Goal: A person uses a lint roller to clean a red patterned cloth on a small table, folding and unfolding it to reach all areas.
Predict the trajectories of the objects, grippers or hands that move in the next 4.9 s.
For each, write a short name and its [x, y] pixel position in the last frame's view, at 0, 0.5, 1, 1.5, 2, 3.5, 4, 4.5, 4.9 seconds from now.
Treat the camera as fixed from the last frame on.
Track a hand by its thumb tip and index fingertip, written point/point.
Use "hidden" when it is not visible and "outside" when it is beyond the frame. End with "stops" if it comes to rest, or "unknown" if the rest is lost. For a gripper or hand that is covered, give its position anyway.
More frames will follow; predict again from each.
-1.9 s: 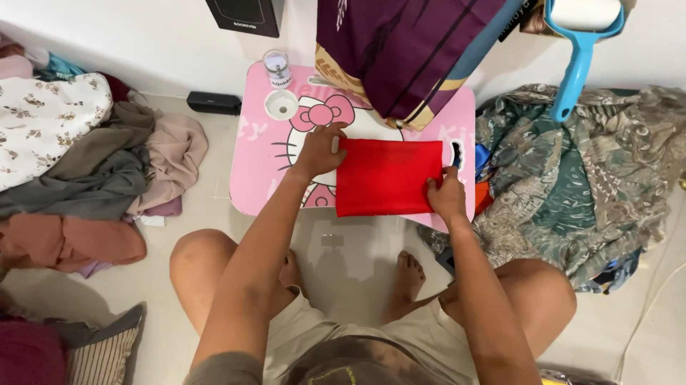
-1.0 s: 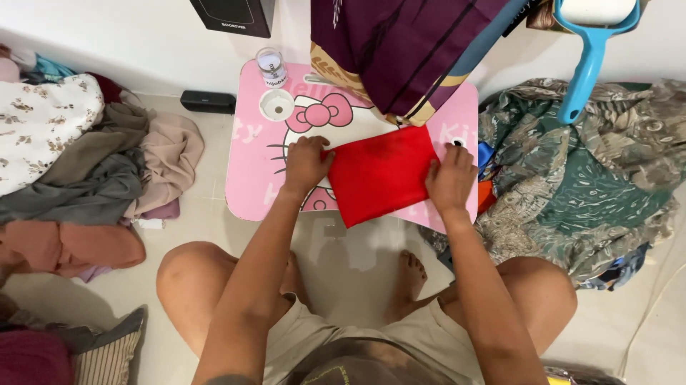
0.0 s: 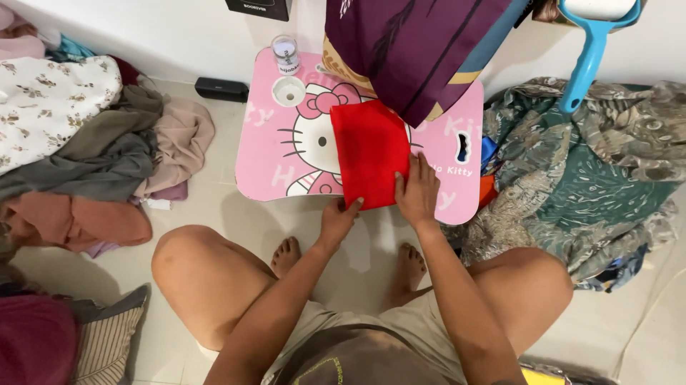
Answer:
folded red cloth: [371, 154] [350, 151] [349, 147] [348, 147] [352, 151] [338, 144] stops
blue lint roller: [595, 36] [595, 36] [595, 36] [595, 36] [625, 39] [324, 111] [331, 134] [309, 166] [277, 132]
left hand: [360, 199]/[347, 201] [356, 201]/[355, 210] [352, 194]/[354, 203] [362, 193]/[363, 200] [364, 214]/[364, 231] [396, 218]/[396, 172] [394, 220]/[397, 171] [384, 216]/[392, 186] [380, 211]/[390, 177]
right hand: [397, 174]/[408, 154] [391, 160]/[390, 140] [360, 172]/[369, 146] [405, 156]/[417, 122] [587, 77]/[645, 58] [341, 125]/[335, 108] [353, 149]/[347, 131] [326, 183]/[321, 163] [295, 148]/[288, 129]

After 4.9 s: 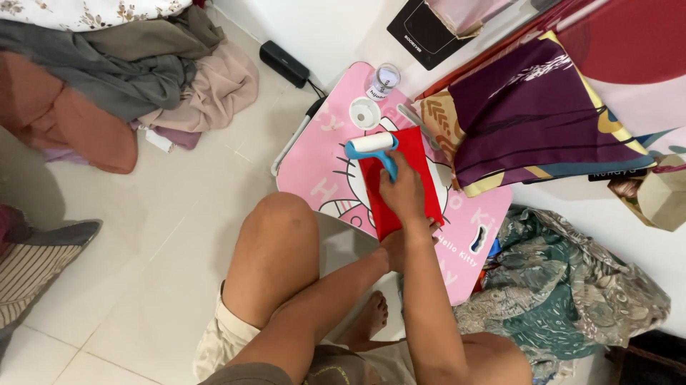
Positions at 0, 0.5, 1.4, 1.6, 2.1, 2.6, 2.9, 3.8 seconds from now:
blue lint roller: [377, 153] [398, 226] [406, 233] [402, 209] [396, 162] [393, 181] [395, 151] [404, 240]
left hand: [407, 257]/[431, 233] [417, 255]/[427, 242] [425, 251]/[431, 240] [429, 251]/[442, 230] [417, 251]/[408, 250] [431, 251]/[428, 240] [430, 255]/[432, 239] [369, 150]/[366, 137]
right hand: [383, 174]/[385, 154] [401, 247]/[404, 227] [407, 258]/[413, 237] [402, 232]/[407, 214] [398, 180]/[400, 164] [393, 198]/[398, 184] [397, 169]/[399, 152] [412, 268]/[414, 247]

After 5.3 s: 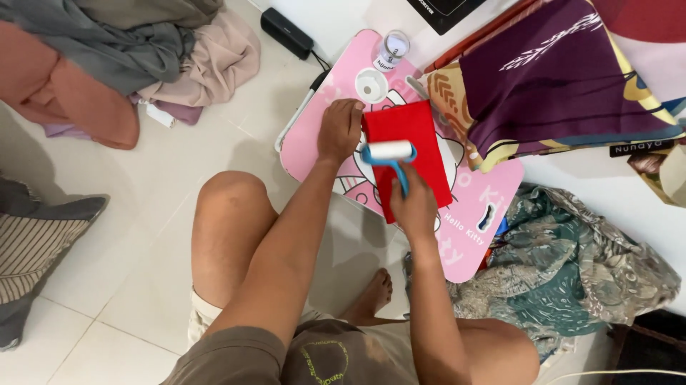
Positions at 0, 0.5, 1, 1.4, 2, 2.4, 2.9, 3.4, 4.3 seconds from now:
folded red cloth: [407, 160] [407, 159] [407, 154] [407, 154] [410, 157] [409, 162] [397, 157] [394, 165] [396, 163]
blue lint roller: [392, 161] [394, 152] [404, 215] [392, 130] [402, 211] [432, 236] [465, 242] [429, 187] [432, 192]
left hand: [359, 105]/[365, 110] [366, 114]/[365, 108] [363, 108]/[364, 106] [360, 100]/[363, 100] [365, 112]/[366, 100] [392, 144]/[402, 129] [412, 237]/[424, 204] [406, 253]/[418, 225] [410, 251]/[427, 219]
right hand: [397, 184]/[400, 165] [397, 177]/[401, 157] [406, 240]/[411, 220] [393, 156]/[397, 134] [402, 235]/[409, 214] [428, 261]/[438, 243] [457, 265]/[475, 252] [427, 208]/[435, 191] [432, 210]/[440, 194]

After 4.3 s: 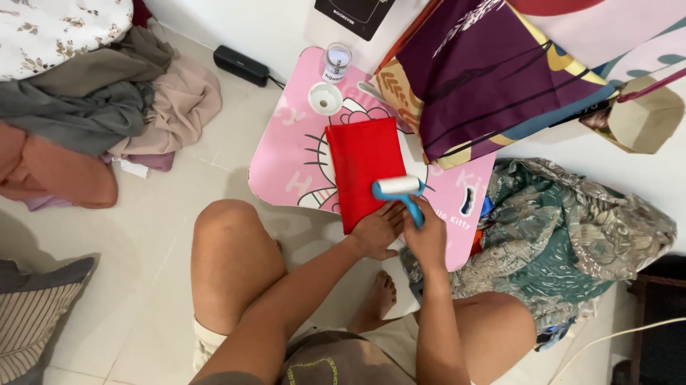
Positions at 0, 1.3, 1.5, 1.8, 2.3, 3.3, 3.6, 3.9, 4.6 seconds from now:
blue lint roller: [403, 196] [396, 141] [428, 189] [424, 210] [415, 207] [377, 169] [374, 143] [391, 205] [409, 186]
left hand: [398, 255]/[408, 220] [408, 248]/[412, 213] [396, 201]/[406, 186] [406, 251]/[409, 247] [407, 248]/[415, 236] [404, 261]/[412, 250] [402, 274]/[414, 260] [398, 296]/[414, 282] [393, 304]/[393, 294]
right hand: [407, 212]/[411, 196] [400, 160]/[404, 143] [429, 208]/[437, 191] [430, 232]/[436, 215] [417, 226]/[422, 209] [383, 191]/[385, 171] [378, 165]/[381, 145] [397, 229]/[400, 206] [413, 206]/[416, 188]

